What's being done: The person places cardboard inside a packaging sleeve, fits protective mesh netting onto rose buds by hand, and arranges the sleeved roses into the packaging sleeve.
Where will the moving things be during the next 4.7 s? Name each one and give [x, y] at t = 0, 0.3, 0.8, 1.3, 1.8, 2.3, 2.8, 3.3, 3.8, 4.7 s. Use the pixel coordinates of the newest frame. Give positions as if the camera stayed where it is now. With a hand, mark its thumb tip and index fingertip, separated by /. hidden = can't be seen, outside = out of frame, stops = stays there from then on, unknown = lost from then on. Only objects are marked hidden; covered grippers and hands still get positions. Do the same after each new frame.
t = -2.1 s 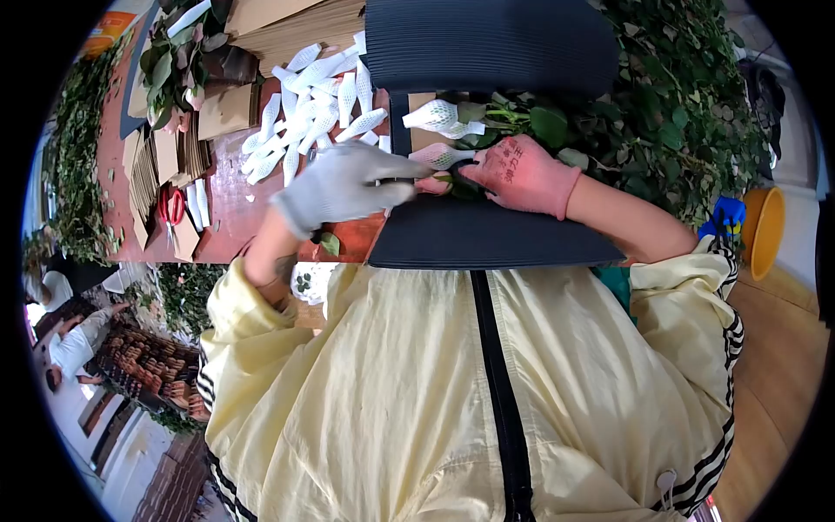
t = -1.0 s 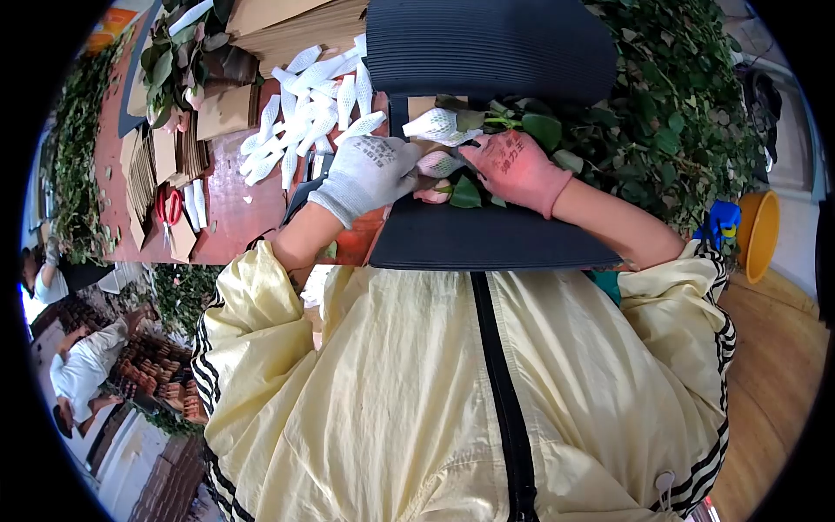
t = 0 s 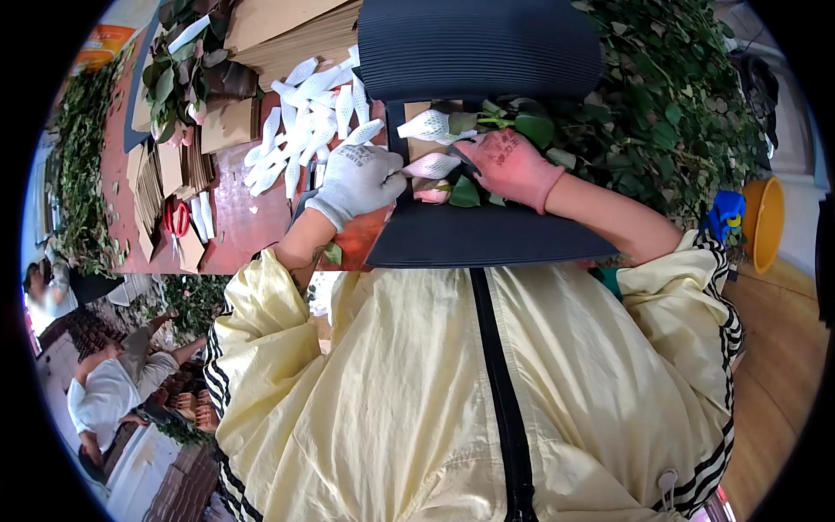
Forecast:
white mesh bud net: [427, 127] [427, 127] [427, 127] [427, 127] [432, 145] [430, 146] [432, 145] hidden hidden hidden
pink rose with leafy stem: [436, 127] [436, 127] [436, 127] [436, 127] [439, 145] [439, 145] [440, 144] [432, 144] hidden hidden
left hand: [401, 177]/[389, 177] [391, 178]/[382, 175] [321, 164]/[318, 158] [430, 190]/[441, 170] [432, 198]/[440, 181] [407, 167]/[407, 145] [408, 154]/[405, 144] [328, 157]/[330, 138] [430, 195]/[439, 164] [427, 188]/[435, 167]
right hand: [477, 173]/[459, 143] [477, 172]/[460, 145] [477, 173]/[462, 150] [482, 165]/[472, 139] [473, 151]/[469, 133] [479, 158]/[467, 137] [479, 158]/[462, 129] [477, 154]/[467, 136] [473, 141]/[464, 113] [485, 132]/[469, 116]

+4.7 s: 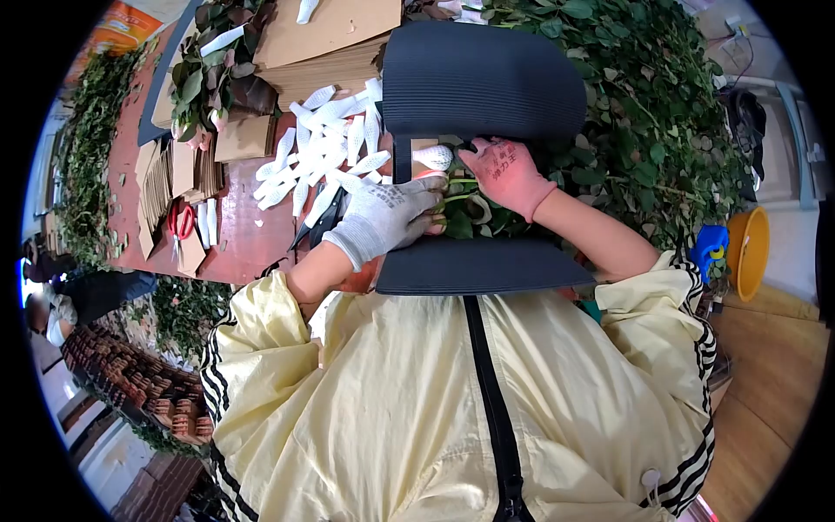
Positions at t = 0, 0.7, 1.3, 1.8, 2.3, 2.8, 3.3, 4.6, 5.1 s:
pink rose with leafy stem: [440, 158] [436, 155] [430, 152] stops
left hand: [427, 216]/[436, 198] [412, 159]/[409, 156] [310, 154]/[312, 151] [447, 224]/[458, 200] [419, 221]/[428, 204] [422, 215]/[431, 207] [421, 186]/[435, 177] [431, 227]/[432, 183] [429, 223]/[435, 178]
right hand: [482, 169]/[469, 154] [481, 165]/[467, 148] [477, 157]/[463, 147] [479, 161]/[463, 151] [469, 184]/[470, 174] [462, 185]/[460, 176] [465, 205]/[465, 190] [467, 167]/[465, 155] [476, 161]/[457, 143]

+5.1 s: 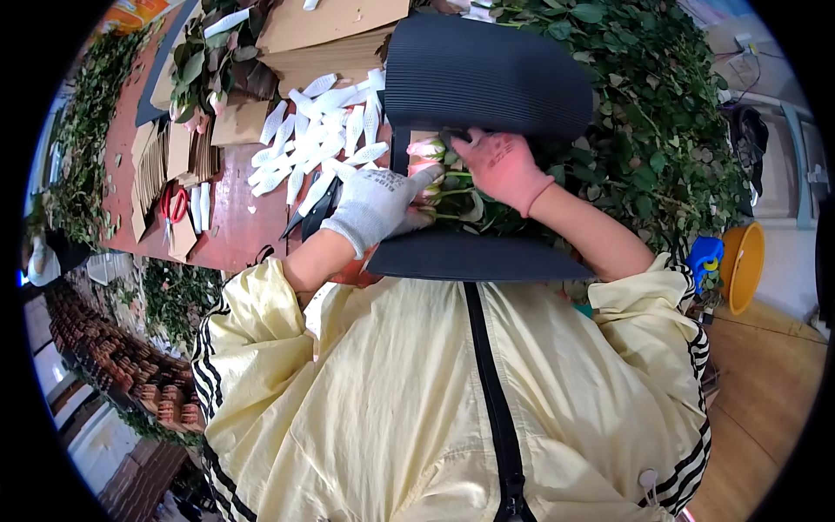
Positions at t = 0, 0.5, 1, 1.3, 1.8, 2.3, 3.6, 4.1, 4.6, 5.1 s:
white mesh bud net: hidden [478, 19] [478, 19] hidden hidden hidden [636, 164] [749, 329] outside hidden
pink rose with leafy stem: [428, 149] hidden hidden hidden hidden hidden hidden hidden hidden [463, 182]
open pink rose with leafy stem: hidden [503, 18] [479, 24] hidden hidden hidden [596, 128] [620, 169] [652, 127] [680, 187]
right hand: [475, 158]/[457, 139] [476, 166]/[468, 142] [539, 25]/[537, 21] [537, 40]/[538, 37] unknown

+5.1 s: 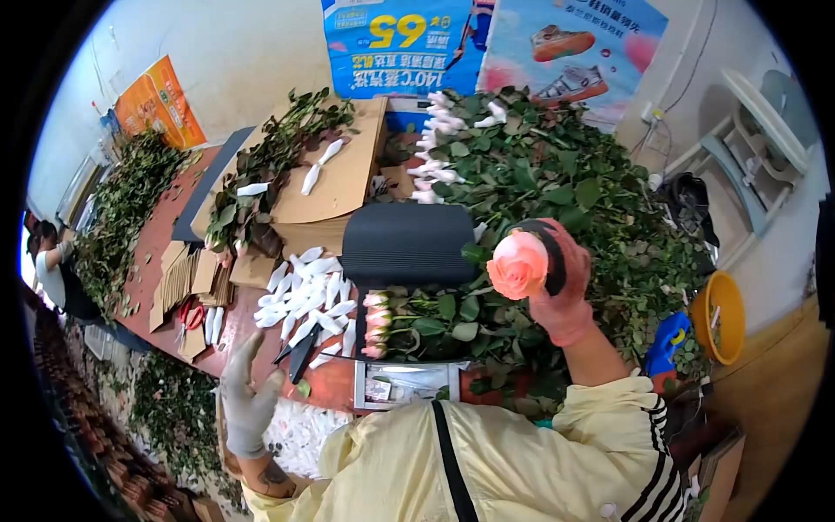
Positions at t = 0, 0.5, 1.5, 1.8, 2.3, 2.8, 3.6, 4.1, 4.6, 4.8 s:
open pink rose with leafy stem: [518, 266] [557, 293] [569, 278] [556, 274] [560, 280] [562, 287] [550, 280] [465, 219] [430, 238] [429, 241]
left hand: [281, 378]/[257, 337] [552, 349]/[567, 258] [553, 300]/[574, 268] [543, 294]/[567, 280] [545, 345]/[580, 246] [570, 334]/[603, 254] [553, 319]/[564, 255] [474, 259]/[469, 195] [446, 264]/[444, 198] [447, 269]/[448, 205]
right hand: [524, 271]/[527, 232] [537, 297]/[578, 261] [530, 285]/[570, 245] [530, 285]/[557, 248] [536, 297]/[561, 253] [537, 298]/[569, 261] [560, 354]/[593, 320] [415, 400]/[417, 377] [420, 389]/[414, 370] [424, 388]/[423, 372]

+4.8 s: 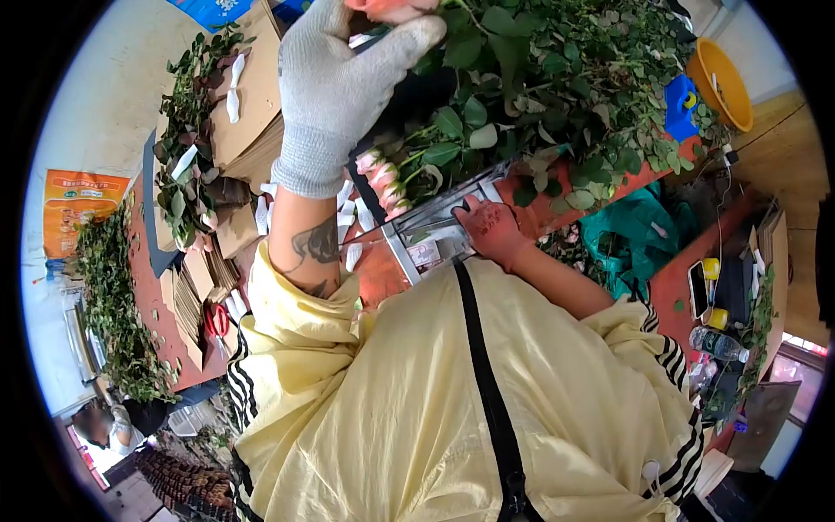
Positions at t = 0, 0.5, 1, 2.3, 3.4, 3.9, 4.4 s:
open pink rose with leafy stem: [394, 8] [430, 0] [448, 3] [606, 67] [598, 67] stops
metal tweezers: [431, 227] [459, 229] [518, 222] [731, 195] [715, 192] [693, 203] [681, 222]
left hand: [441, 24]/outside [458, 43]/outside [477, 48]/outside [583, 105]/[610, 31] [583, 112]/[602, 32] stops
right hand: [469, 227]/[459, 210] [480, 235]/[470, 206] [488, 231]/[482, 212] [703, 271]/[710, 240] [686, 298]/[696, 266] [677, 303]/[689, 271] [668, 304]/[680, 271]

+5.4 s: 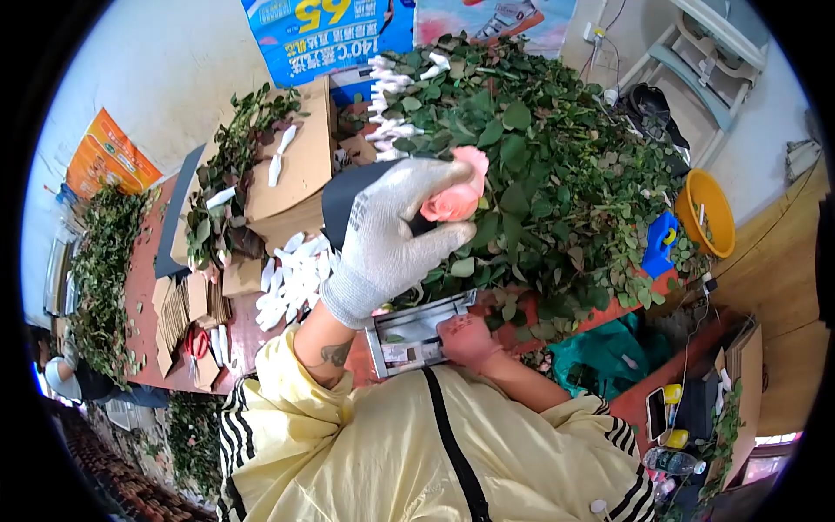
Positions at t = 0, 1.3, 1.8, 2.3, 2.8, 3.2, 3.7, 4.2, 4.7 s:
open pink rose with leafy stem: [455, 194] [349, 242] [367, 256] [361, 258] [365, 259] [374, 258] [351, 254] [371, 258] [360, 252]
left hand: [460, 232]/[461, 170] [384, 298]/[378, 268] [388, 303]/[380, 282] [390, 310]/[384, 281] [391, 312]/[387, 281] [389, 311]/[384, 279] [390, 312]/[386, 283] [389, 306]/[386, 277] [357, 274]/[360, 267]
right hand: [445, 341]/[448, 335] [417, 221]/[397, 217] [418, 256]/[395, 251] [407, 258]/[385, 254] [403, 256]/[389, 254] [410, 255]/[397, 251] [395, 253]/[378, 250] [406, 256]/[398, 251] [404, 281]/[403, 268]

